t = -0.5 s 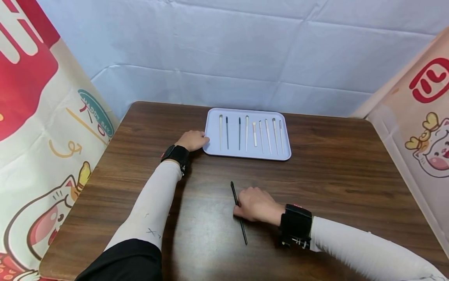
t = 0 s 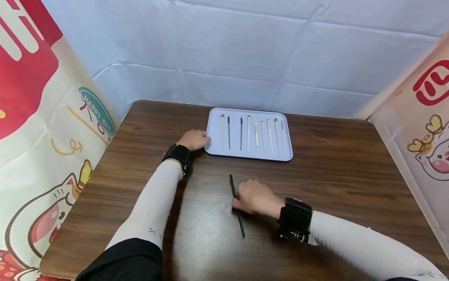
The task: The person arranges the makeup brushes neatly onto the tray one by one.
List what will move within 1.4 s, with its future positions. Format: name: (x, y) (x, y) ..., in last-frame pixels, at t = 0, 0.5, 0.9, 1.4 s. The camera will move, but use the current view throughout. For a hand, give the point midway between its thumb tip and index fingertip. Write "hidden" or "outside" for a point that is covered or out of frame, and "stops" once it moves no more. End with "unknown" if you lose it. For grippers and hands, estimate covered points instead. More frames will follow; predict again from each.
thin black makeup brush: (237, 206) (233, 192) (230, 178) (227, 163)
right hand: (245, 203) (240, 189) (237, 176) (233, 160)

